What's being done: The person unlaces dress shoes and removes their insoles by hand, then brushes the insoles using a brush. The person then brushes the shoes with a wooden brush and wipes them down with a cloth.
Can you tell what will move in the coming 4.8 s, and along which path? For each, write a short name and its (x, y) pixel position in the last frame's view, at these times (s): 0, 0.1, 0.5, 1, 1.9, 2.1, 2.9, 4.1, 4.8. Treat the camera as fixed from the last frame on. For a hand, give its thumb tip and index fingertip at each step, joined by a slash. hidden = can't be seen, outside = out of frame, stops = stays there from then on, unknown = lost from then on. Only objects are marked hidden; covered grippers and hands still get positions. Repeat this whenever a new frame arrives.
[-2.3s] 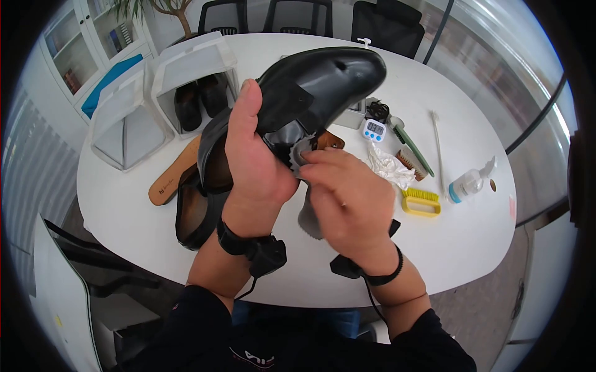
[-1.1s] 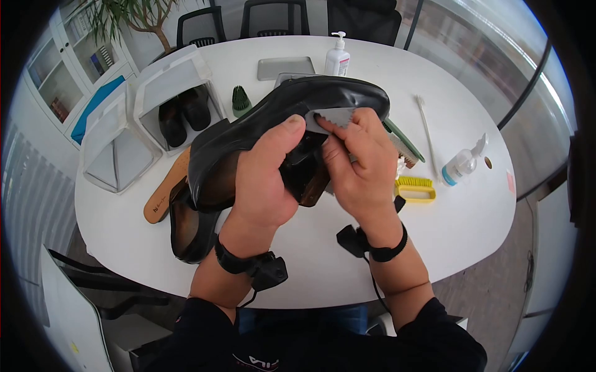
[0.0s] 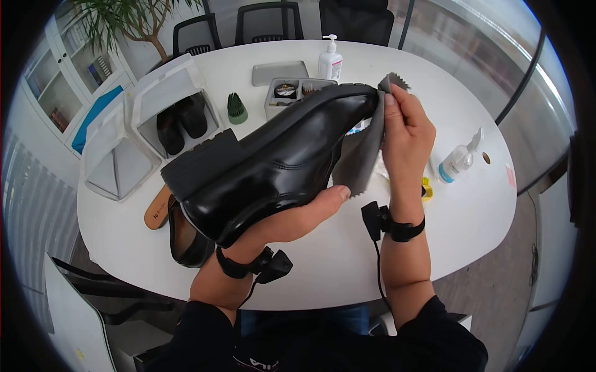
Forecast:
black leather dress shoe: (272, 163) (275, 164) (280, 163) (282, 165) (269, 167) (267, 164) (272, 125) (276, 126) (273, 161)
gray polishing cloth: (368, 147) (373, 138) (330, 131) (328, 121) (362, 131) (288, 152) (355, 117) (359, 130) (307, 139)
left hand: (343, 203)/(338, 154) (347, 199)/(341, 153) (349, 192)/(343, 153) (350, 193)/(348, 163) (342, 178)/(336, 157) (317, 193)/(316, 160) (299, 150)/(307, 140) (278, 148)/(293, 126) (328, 190)/(328, 159)
right hand: (383, 100)/(382, 89) (384, 101)/(382, 92) (338, 153)/(331, 134) (327, 145)/(326, 127) (372, 98)/(372, 93) (286, 184)/(283, 165) (365, 100)/(372, 85) (370, 100)/(374, 86) (322, 155)/(314, 142)

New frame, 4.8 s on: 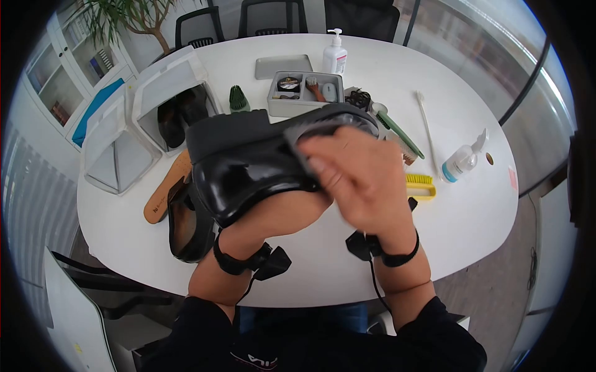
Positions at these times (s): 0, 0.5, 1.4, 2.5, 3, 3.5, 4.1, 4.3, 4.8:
black leather dress shoe: (272, 156) (268, 142) (288, 121) (281, 115) (282, 123) (293, 111) (299, 96) (307, 104) (307, 103)
gray polishing cloth: (307, 135) (361, 147) (308, 136) (349, 106) (323, 124) (357, 109) (334, 109) (351, 127) (343, 122)
left hand: (328, 188)/(329, 156) (322, 169)/(325, 160) (234, 115)/(323, 102) (258, 115)/(291, 93) (336, 186)/(338, 141) (297, 140)/(313, 106) (226, 101)/(275, 81) (247, 99)/(293, 89) (262, 123)/(291, 101)
right hand: (322, 152)/(314, 139) (381, 98)/(377, 91) (291, 164)/(291, 154) (342, 120)/(350, 98) (319, 148)/(317, 132) (361, 131)/(355, 114) (326, 132)/(330, 120) (354, 114)/(361, 99) (352, 107)/(360, 99)

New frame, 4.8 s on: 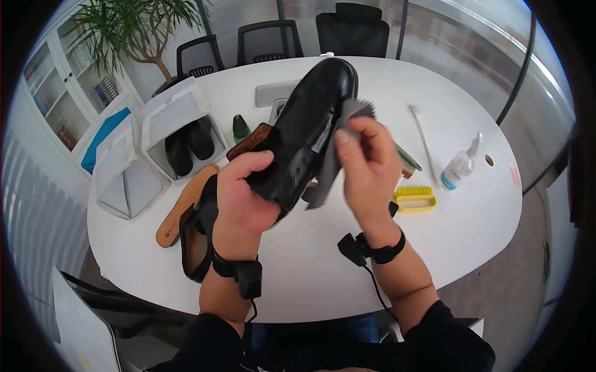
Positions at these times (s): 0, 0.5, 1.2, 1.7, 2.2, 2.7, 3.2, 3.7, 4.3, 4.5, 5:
black leather dress shoe: (300, 135) (307, 134) (314, 145) (292, 157) (296, 143) (277, 134) (254, 134) (286, 133) (250, 142) (218, 143) (234, 144)
gray polishing cloth: (333, 149) (336, 144) (373, 149) (376, 158) (336, 126) (295, 173) (277, 194) (284, 178) (281, 196) (262, 223) (279, 189)
left hand: (262, 155)/(286, 134) (278, 161)/(299, 133) (297, 175)/(307, 142) (295, 197)/(295, 173) (242, 137)/(268, 128) (213, 135)/(239, 124) (198, 139)/(222, 124) (219, 145)/(248, 128) (187, 146)/(209, 126) (164, 151)/(184, 127) (184, 149)/(208, 128)
right hand: (341, 135)/(347, 125) (340, 136)/(346, 118) (390, 112)/(389, 99) (375, 121)/(376, 108) (333, 141)/(338, 126) (297, 179)/(300, 162) (286, 219)/(279, 213) (284, 203)/(283, 190) (279, 189)/(283, 172) (266, 224)/(260, 217) (291, 183)/(290, 165)

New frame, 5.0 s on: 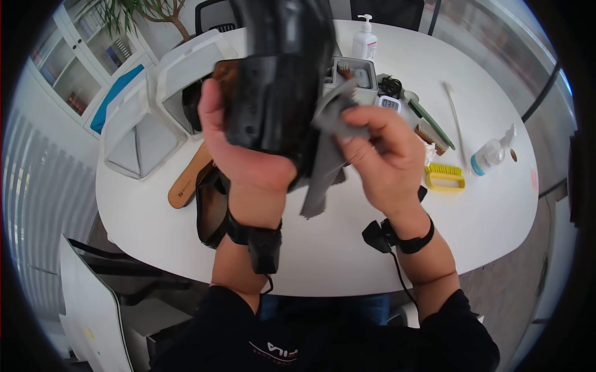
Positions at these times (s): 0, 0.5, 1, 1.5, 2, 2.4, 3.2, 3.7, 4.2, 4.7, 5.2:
black leather dress shoe: (277, 84) (297, 82) (318, 77) (349, 83) (329, 76) (372, 102) (374, 101) (358, 92) (352, 87) (347, 90) (353, 99)
gray polishing cloth: (328, 144) (336, 156) (356, 178) (404, 100) (365, 117) (418, 115) (418, 82) (381, 108) (369, 118) (351, 165) (344, 173)
left hand: (211, 88)/(246, 61) (213, 86)/(266, 61) (238, 84)/(292, 65) (286, 87)/(325, 74) (258, 74)/(293, 62) (324, 85)/(357, 83) (338, 91)/(365, 94) (313, 85)/(338, 80) (336, 95)/(355, 84) (316, 83)/(352, 73) (278, 74)/(362, 70)
right hand: (343, 138)/(344, 117) (342, 152)/(338, 138) (359, 149)/(348, 137) (415, 100)/(415, 84) (371, 122)/(369, 100) (426, 88)/(432, 73) (414, 91)/(420, 76) (387, 124)/(383, 108) (374, 119)/(372, 106) (364, 164)/(362, 157) (362, 163)/(364, 162)

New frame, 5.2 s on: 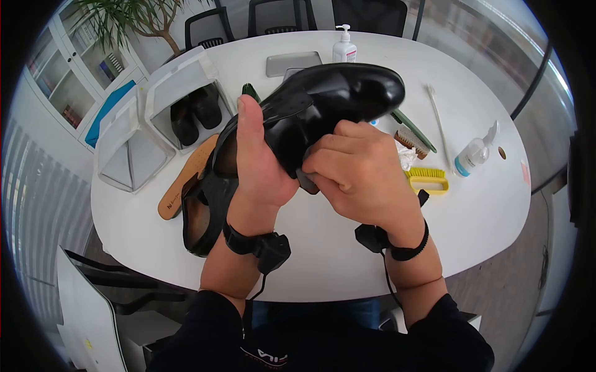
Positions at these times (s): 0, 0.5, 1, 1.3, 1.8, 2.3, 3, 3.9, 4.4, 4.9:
black leather dress shoe: (307, 112) (320, 111) (317, 112) (320, 97) (310, 100) (308, 105) (258, 146) (255, 151) (256, 153) (278, 152)
gray polishing cloth: (306, 180) (300, 171) (294, 161) (301, 109) (340, 112) (405, 105) (310, 108) (236, 146) (265, 125) (365, 52)
left hand: (238, 95)/(316, 84) (258, 103)/(327, 94) (228, 95)/(301, 78) (230, 97)/(308, 85) (219, 92)/(305, 71) (239, 105)/(306, 79) (372, 174)/(352, 129) (322, 122)/(293, 102) (351, 157)/(332, 120) (364, 186)/(351, 148)
right hand: (324, 170)/(324, 170) (330, 129)/(333, 122) (323, 178)/(309, 172) (310, 155)/(297, 134) (348, 131)/(341, 121) (337, 132)/(333, 122) (294, 208)/(254, 193) (249, 221)/(250, 143) (263, 222)/(252, 157) (397, 87)/(377, 56)

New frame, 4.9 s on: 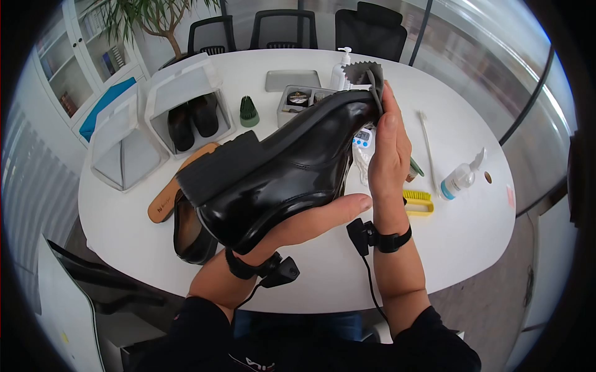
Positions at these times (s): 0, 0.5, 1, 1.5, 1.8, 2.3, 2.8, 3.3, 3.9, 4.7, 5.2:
black leather dress shoe: (281, 167) (267, 142) (265, 112) (294, 121) (282, 129) (299, 139) (322, 119) (324, 121) (323, 123) (300, 135) (256, 127)
gray polishing cloth: (370, 82) (326, 112) (331, 99) (349, 120) (363, 113) (345, 136) (337, 173) (348, 172) (384, 106) (323, 136) (285, 148)
left hand: (359, 204)/(348, 168) (328, 207)/(320, 130) (241, 137)/(280, 86) (222, 116)/(298, 106) (220, 116)/(296, 90) (268, 116)/(319, 106) (239, 115)/(299, 99) (236, 104)/(287, 96) (336, 214)/(333, 147) (258, 115)/(308, 110) (218, 113)/(253, 89)
right hand: (395, 117)/(379, 85) (346, 220)/(305, 151) (298, 194)/(302, 125) (288, 190)/(288, 164) (309, 162)/(323, 138) (355, 128)/(364, 124) (374, 119)/(365, 121) (381, 119)/(361, 115) (369, 120)/(359, 118) (306, 178)/(319, 133) (290, 190)/(287, 149)

